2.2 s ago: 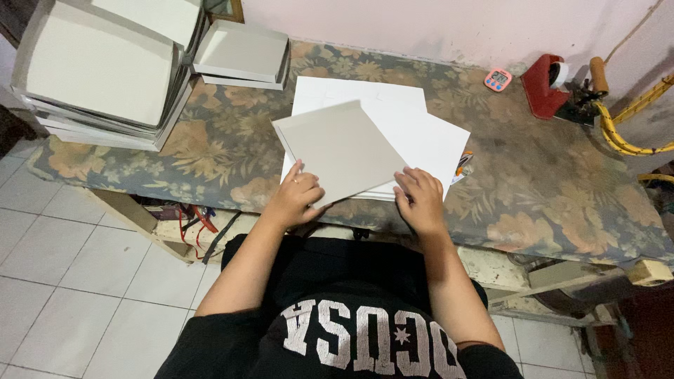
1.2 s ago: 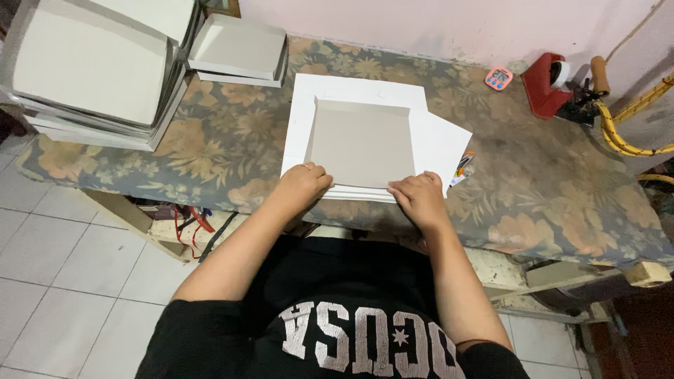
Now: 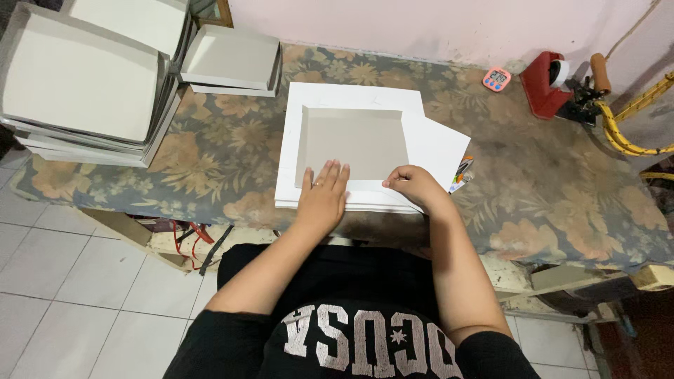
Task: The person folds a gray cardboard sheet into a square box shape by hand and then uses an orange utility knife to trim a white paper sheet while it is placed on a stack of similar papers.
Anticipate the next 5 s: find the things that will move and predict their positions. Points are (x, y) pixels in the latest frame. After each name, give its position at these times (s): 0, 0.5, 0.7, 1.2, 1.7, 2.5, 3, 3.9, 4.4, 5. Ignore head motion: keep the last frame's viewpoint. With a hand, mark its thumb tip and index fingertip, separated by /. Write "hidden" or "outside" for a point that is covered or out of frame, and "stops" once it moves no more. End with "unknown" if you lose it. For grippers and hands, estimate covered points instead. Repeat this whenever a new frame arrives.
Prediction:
gray cardboard tray: (353, 147) (355, 145) (354, 145) (350, 140) (348, 142) (348, 142) (346, 143) (332, 148) (331, 151) (343, 146)
left hand: (346, 192)/(345, 166) (351, 190)/(344, 168) (350, 190)/(345, 168) (343, 191)/(340, 166) (343, 189)/(336, 163) (384, 209)/(385, 184) (344, 186)/(343, 172) (333, 196)/(329, 175) (341, 216)/(337, 205) (333, 203)/(327, 196)
right hand: (384, 185)/(389, 187) (387, 185)/(391, 183) (388, 184)/(391, 181) (325, 200)/(340, 169) (362, 184)/(370, 166) (380, 188)/(392, 167) (376, 188)/(392, 167) (365, 198)/(367, 193) (350, 207)/(348, 199) (343, 210)/(337, 199)

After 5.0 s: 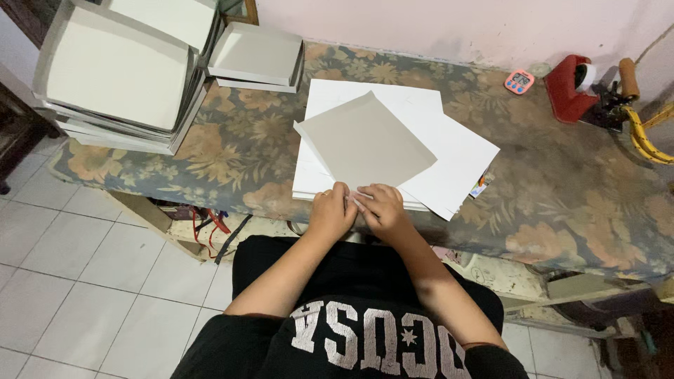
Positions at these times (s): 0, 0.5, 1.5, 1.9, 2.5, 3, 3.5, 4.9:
left hand: (352, 200)/(347, 194) (314, 187)/(322, 180) (332, 180)/(323, 176) (333, 183)/(321, 182) (335, 174)/(334, 167) (372, 207)/(367, 178) (371, 207)/(366, 182) (375, 199)/(362, 177)
right hand: (361, 208)/(356, 197) (392, 204)/(393, 194) (396, 188)/(399, 189) (396, 186)/(397, 186) (396, 185)/(393, 177) (395, 183)/(392, 178) (354, 186)/(367, 162) (391, 184)/(402, 172)

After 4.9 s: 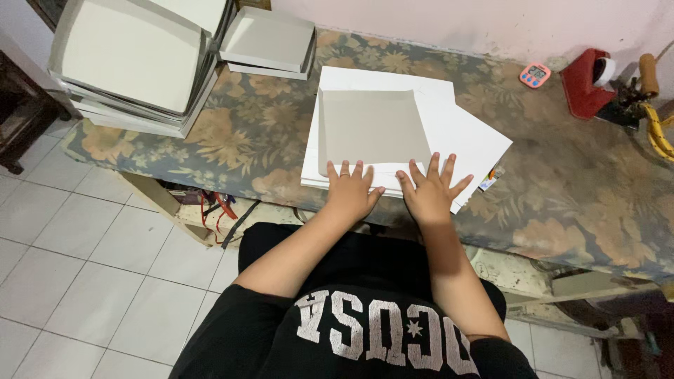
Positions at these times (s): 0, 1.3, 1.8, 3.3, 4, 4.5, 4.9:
small orange stapler: (493, 173) (493, 173) (493, 173) hidden (547, 172) (482, 169) (417, 174)
left hand: (382, 190)/(370, 167) (370, 199)/(357, 182) (382, 197)/(370, 175) (397, 182)/(398, 180) stops
right hand: (399, 175)/(411, 164) (414, 199)/(414, 195) (415, 188)/(424, 186) (500, 178)/(506, 179) (542, 172)/(566, 167) (503, 158)/(485, 154) (432, 163)/(419, 165)

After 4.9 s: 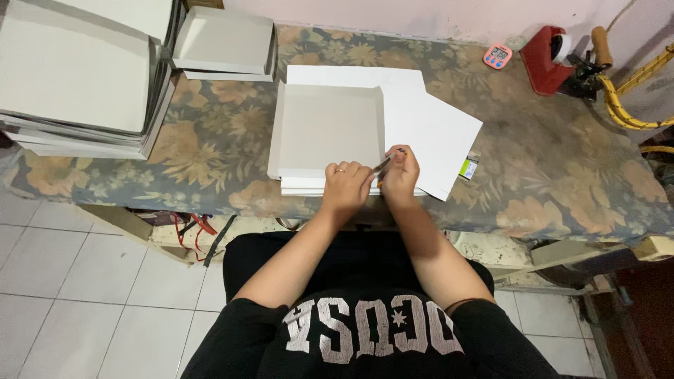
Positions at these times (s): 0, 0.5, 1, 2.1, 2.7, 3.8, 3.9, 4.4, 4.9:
gray cardboard tray: (329, 131) (331, 131) (332, 130) (324, 138) (331, 144) (339, 133) (339, 132) (343, 128) (350, 129)
small orange stapler: (388, 165) (383, 166) (385, 163) (358, 181) (328, 196) (344, 186) (345, 185) (350, 178) (348, 183)
left hand: (371, 178)/(370, 176) (373, 175)/(370, 176) (369, 184)/(373, 175) (253, 176)/(269, 168) (292, 185)/(287, 185) (325, 193)/(325, 185) (329, 193)/(328, 187) (336, 190)/(333, 185) (339, 193)/(337, 189)
right hand: (400, 153)/(388, 155) (393, 152)/(386, 166) (378, 155)/(384, 170) (351, 183)/(350, 169) (321, 192)/(321, 185) (335, 188)/(335, 181) (337, 187)/(337, 182) (382, 166)/(357, 166) (367, 161)/(351, 176)

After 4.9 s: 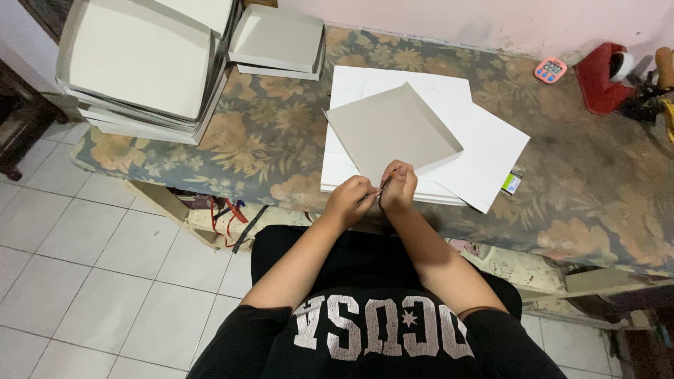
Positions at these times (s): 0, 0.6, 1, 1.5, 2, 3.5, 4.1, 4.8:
gray cardboard tray: (392, 134) (383, 131) (368, 129) (421, 141) (395, 139) (354, 146) (354, 150) (362, 148)
small orange stapler: (385, 186) (381, 178) (384, 194) (446, 181) (417, 197) (420, 183) (413, 178) (440, 170)
left hand: (374, 196)/(373, 191) (371, 203)/(374, 186) (367, 185)/(367, 176) (331, 179)/(346, 157) (380, 191)/(384, 187) (397, 192)/(395, 192) (397, 197)/(399, 188) (316, 184)/(331, 177)
right hand: (406, 167)/(387, 180) (394, 154)/(380, 173) (379, 199)/(377, 181) (432, 175)/(436, 162) (407, 199)/(401, 191) (454, 177)/(424, 175) (429, 164)/(411, 177) (425, 160)/(427, 164)

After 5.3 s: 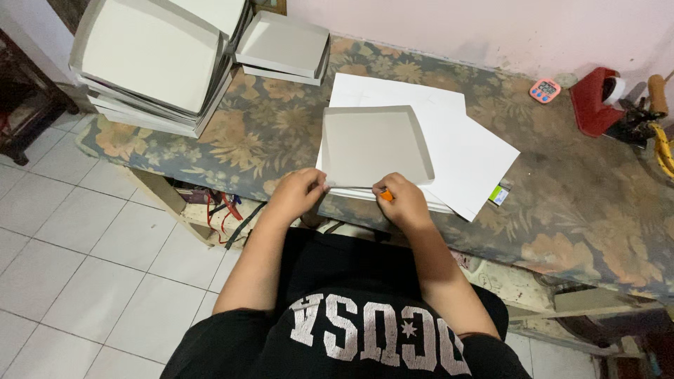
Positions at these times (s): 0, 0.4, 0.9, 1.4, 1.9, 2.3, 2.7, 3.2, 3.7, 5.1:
gray cardboard tray: (375, 146) (384, 148) (382, 148) (378, 147) (397, 149) (400, 151) (399, 152) (399, 149) (369, 145) (287, 33)
small orange stapler: (385, 195) (393, 193) (399, 190) (401, 190) (394, 191) (389, 194) (384, 197) (389, 193) hidden (453, 153)
left hand: (324, 190)/(324, 187) (341, 186)/(339, 185) (343, 189)/(346, 184) (358, 201)/(356, 195) (378, 202)/(375, 200) (376, 203)/(368, 193) (377, 214)/(376, 191) (384, 218)/(381, 199) (358, 202)/(358, 192) (312, 77)/(313, 72)
right hand: (374, 191)/(377, 189) (380, 188)/(383, 185) (383, 186)/(387, 184) (388, 186)/(389, 181) (424, 182)/(399, 179) (410, 183)/(390, 189) (404, 179)/(389, 190) (407, 170)/(391, 186) (473, 150)/(486, 147) (451, 158)/(453, 163)

